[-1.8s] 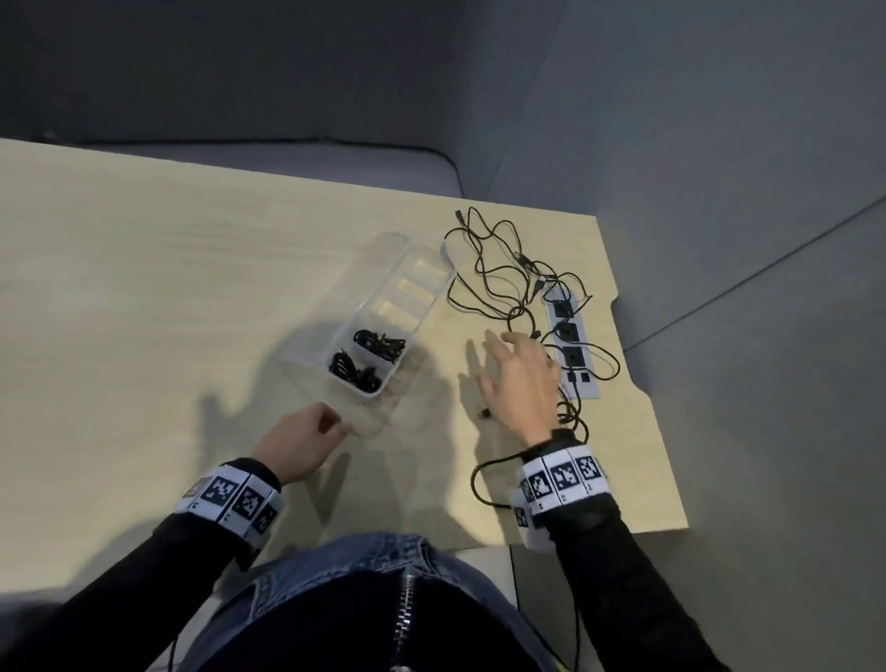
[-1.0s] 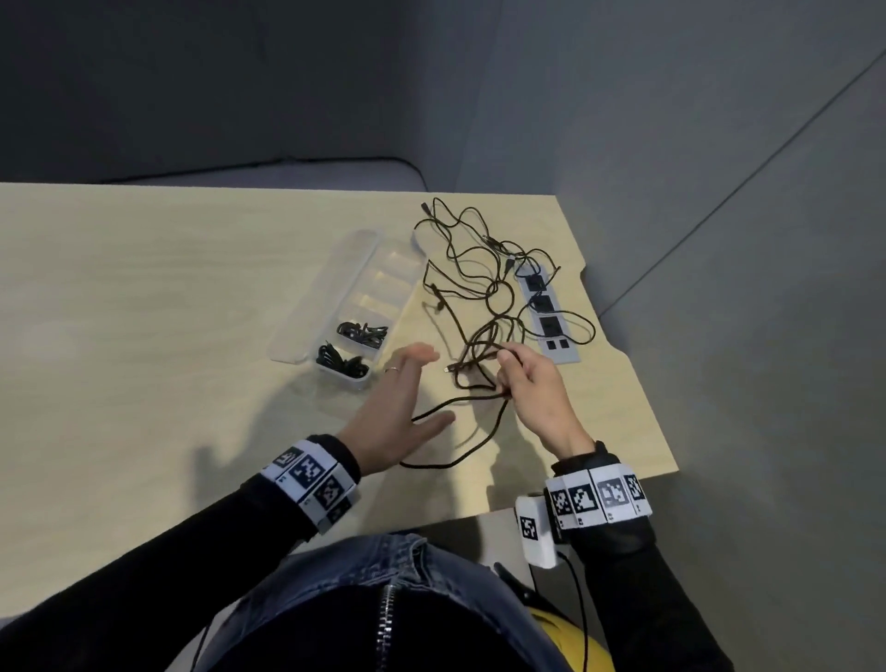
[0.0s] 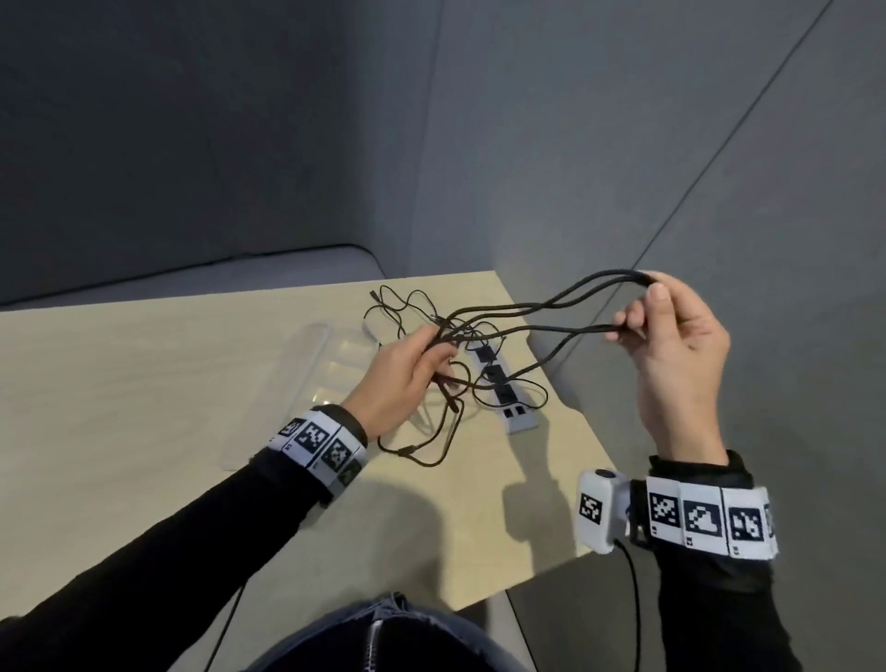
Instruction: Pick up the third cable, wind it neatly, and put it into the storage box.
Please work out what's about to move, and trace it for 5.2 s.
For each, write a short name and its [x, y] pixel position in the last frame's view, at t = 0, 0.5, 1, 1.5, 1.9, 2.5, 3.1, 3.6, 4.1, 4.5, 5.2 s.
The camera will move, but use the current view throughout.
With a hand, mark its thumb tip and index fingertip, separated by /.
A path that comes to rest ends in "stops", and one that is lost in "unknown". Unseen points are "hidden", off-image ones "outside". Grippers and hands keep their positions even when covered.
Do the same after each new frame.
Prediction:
thick black cable: [485, 346] [476, 288] [475, 296] [488, 390] [527, 329] [514, 307] [487, 350] [488, 357] [420, 511] [353, 512] [269, 449]
left hand: [446, 343]/[448, 359] [449, 234]/[467, 249] [429, 214]/[449, 222] [446, 429]/[444, 410] [513, 208]/[478, 176] [498, 203]/[495, 207] [487, 173]/[503, 207] [456, 101]/[483, 142] [451, 254]/[444, 307] [362, 214]/[378, 271] [242, 201]/[275, 244]
right hand: [651, 289]/[637, 276] [586, 300]/[536, 312] [491, 365]/[477, 371] [629, 204]/[604, 224] [626, 146]/[607, 189] [582, 157]/[586, 88] [556, 164]/[538, 160] [510, 246]/[493, 296] [467, 326]/[441, 361] [457, 249]/[433, 259] [279, 304]/[271, 335]

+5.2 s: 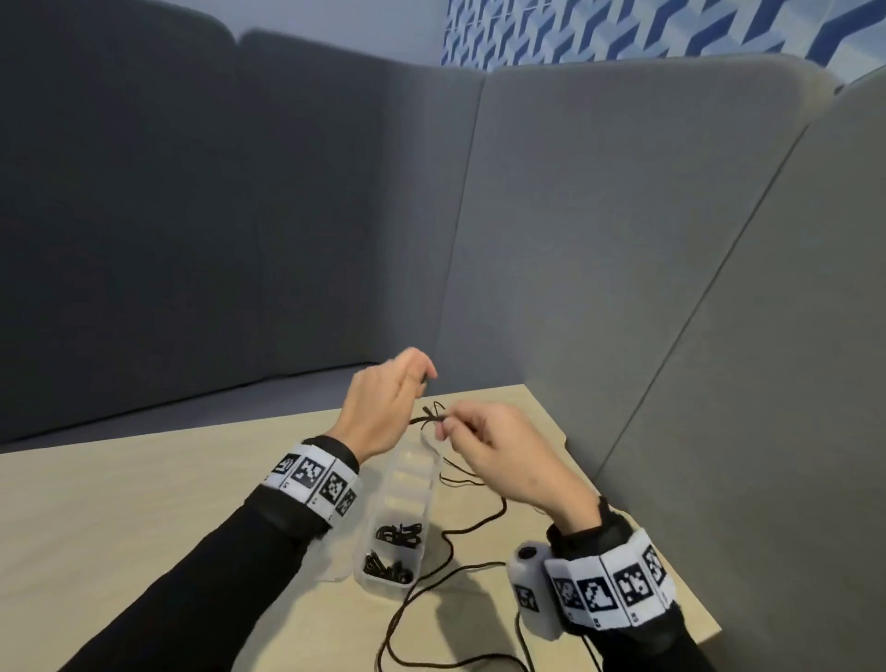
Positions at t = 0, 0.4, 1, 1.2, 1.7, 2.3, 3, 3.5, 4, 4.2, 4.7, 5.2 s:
thick black cable: [464, 524] [451, 496] [353, 372] [341, 376] [370, 432] [332, 403] [340, 406] [353, 442] [329, 409] [330, 399] [257, 368] [331, 441]
left hand: [415, 353]/[427, 379] [409, 373]/[413, 403] [321, 323]/[358, 331] [329, 320]/[351, 332] [390, 442]/[361, 451] [301, 349]/[337, 364] [333, 350]/[349, 381] [381, 439]/[356, 452] [338, 374]/[356, 397] [319, 349]/[349, 359] [243, 326]/[266, 339] [359, 449]/[342, 435]
right hand: [446, 421]/[439, 443] [442, 366]/[447, 381] [388, 388]/[371, 402] [364, 430]/[351, 452] [389, 403]/[397, 418] [362, 437]/[350, 453] [373, 444]/[366, 466] [385, 419]/[392, 431] [450, 392]/[445, 405] [414, 421]/[403, 441] [393, 457]/[391, 494] [438, 415]/[438, 443]

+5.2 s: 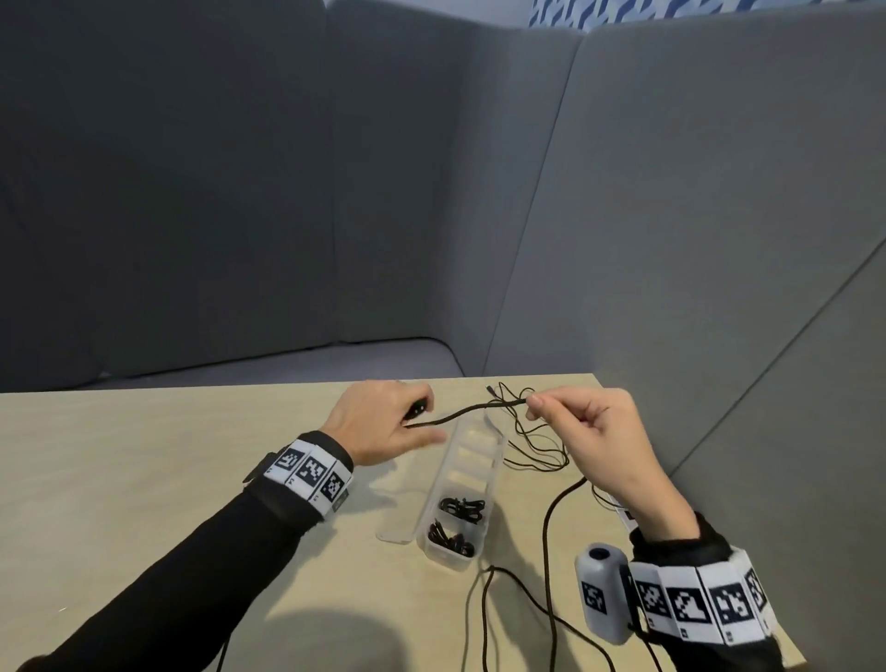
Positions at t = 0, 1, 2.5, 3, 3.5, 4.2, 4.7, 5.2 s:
thick black cable: [418, 410] [429, 369] [425, 352] [468, 416] [431, 375] [466, 412] [429, 384] [449, 410]
left hand: [444, 421]/[423, 405] [432, 319]/[451, 333] [431, 316]/[444, 326] [499, 433]/[487, 424] [438, 338]/[461, 335] [466, 387]/[472, 405] [436, 349]/[454, 347] [442, 368]/[457, 408]
right hand: [531, 397]/[531, 425] [481, 428]/[465, 453] [455, 452]/[437, 465] [477, 395]/[490, 400] [520, 396]/[508, 419] [481, 410]/[479, 426] [500, 405]/[487, 428] [498, 422]/[513, 441]

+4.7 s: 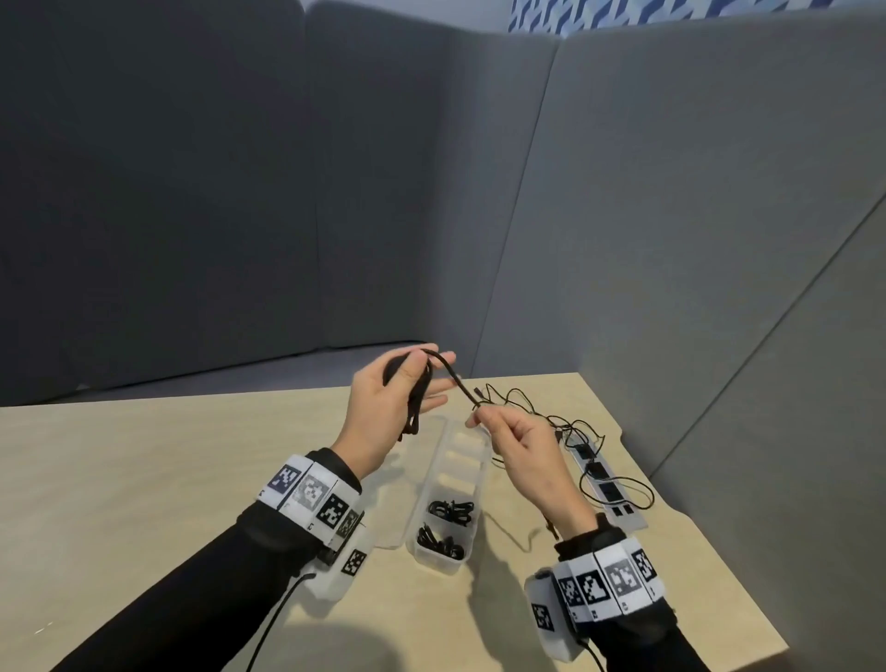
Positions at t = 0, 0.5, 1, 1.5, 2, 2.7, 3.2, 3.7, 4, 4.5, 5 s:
thick black cable: [413, 388] [433, 413] [462, 453] [473, 451] [476, 424] [459, 387] [472, 429] [471, 392] [458, 398] [534, 468] [496, 418]
left hand: [419, 353]/[437, 350] [426, 371]/[442, 411] [496, 468]/[477, 384] [479, 478]/[482, 372] [456, 428]/[447, 410] [451, 393]/[445, 396] [444, 425]/[450, 414] [470, 404]/[464, 404] [439, 400]/[434, 396] [508, 471]/[507, 458] [520, 425]/[510, 446]
right hand: [484, 406]/[471, 430] [482, 423]/[498, 442] [474, 417]/[468, 423] [464, 445]/[454, 440] [470, 421]/[461, 416] [475, 413]/[471, 414] [477, 420]/[495, 438] [493, 391]/[486, 406] [479, 440]/[476, 449] [478, 376]/[484, 386] [528, 409]/[516, 422]

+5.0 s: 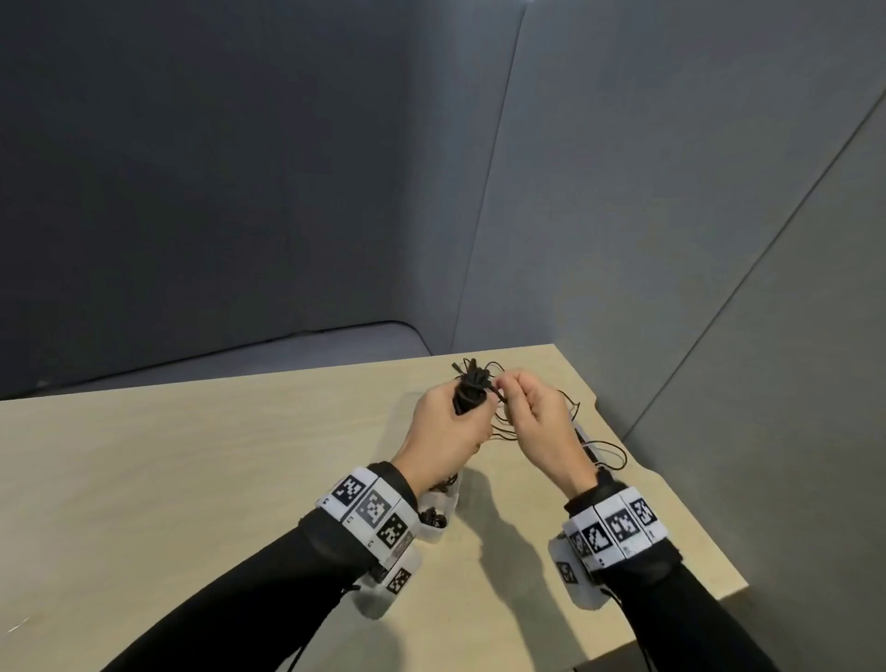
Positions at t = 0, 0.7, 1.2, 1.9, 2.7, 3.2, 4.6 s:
thick black cable: [471, 388] [456, 405] [434, 388] [439, 420] [433, 489] [422, 490] [438, 455]
left hand: [494, 393]/[485, 414] [455, 421]/[464, 424] [448, 386]/[442, 394] [455, 419]/[474, 418] [440, 489]/[428, 428] [423, 497]/[425, 466] [289, 555]/[284, 529]
right hand: [502, 377]/[490, 390] [462, 410]/[464, 408] [477, 427]/[469, 430] [453, 446]/[439, 438] [441, 512]/[433, 467] [436, 502]/[428, 478] [446, 464]/[430, 440]

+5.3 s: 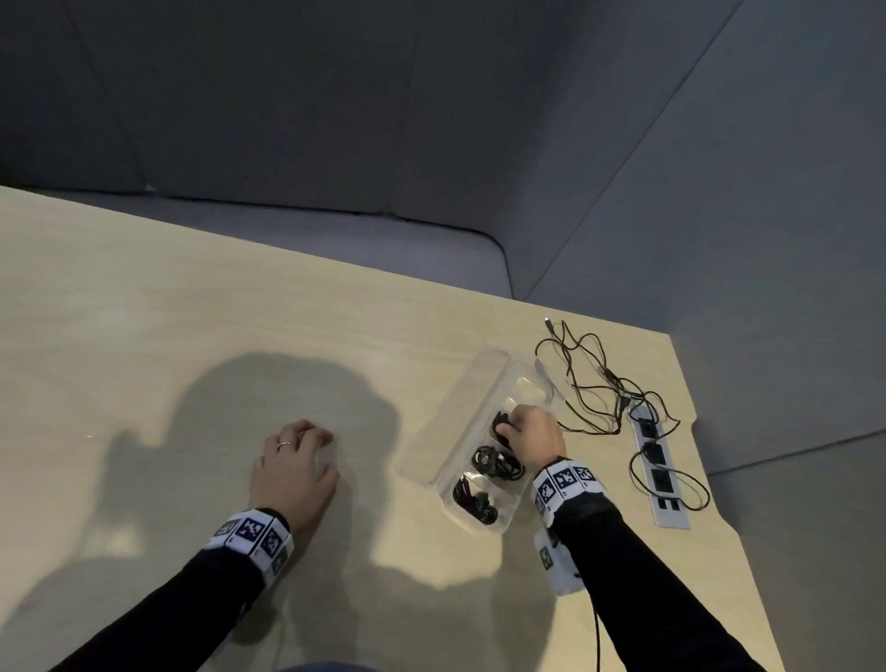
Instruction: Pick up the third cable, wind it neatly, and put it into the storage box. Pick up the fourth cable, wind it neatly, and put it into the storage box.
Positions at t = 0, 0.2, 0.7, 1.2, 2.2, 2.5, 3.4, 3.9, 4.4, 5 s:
thin black cable: [606, 391] [606, 391] [602, 387] [599, 418] [570, 482] [553, 491] [514, 537] [579, 516] [553, 533] [509, 533]
left hand: [331, 470]/[326, 441] [332, 467]/[327, 440] [330, 464]/[325, 440] [327, 469]/[326, 443] [585, 614]/[602, 592] [486, 523]/[487, 551] [483, 538]/[469, 550] outside/[630, 520] [498, 468]/[513, 491] [491, 465]/[507, 478]
right hand: [500, 425]/[508, 430] [501, 421]/[508, 425] [584, 414]/[595, 406] [570, 504]/[568, 498] [633, 530]/[621, 498] [588, 512]/[599, 492] [547, 534]/[535, 534] [704, 472]/[633, 469] outside/[815, 486] [681, 513]/[661, 473]

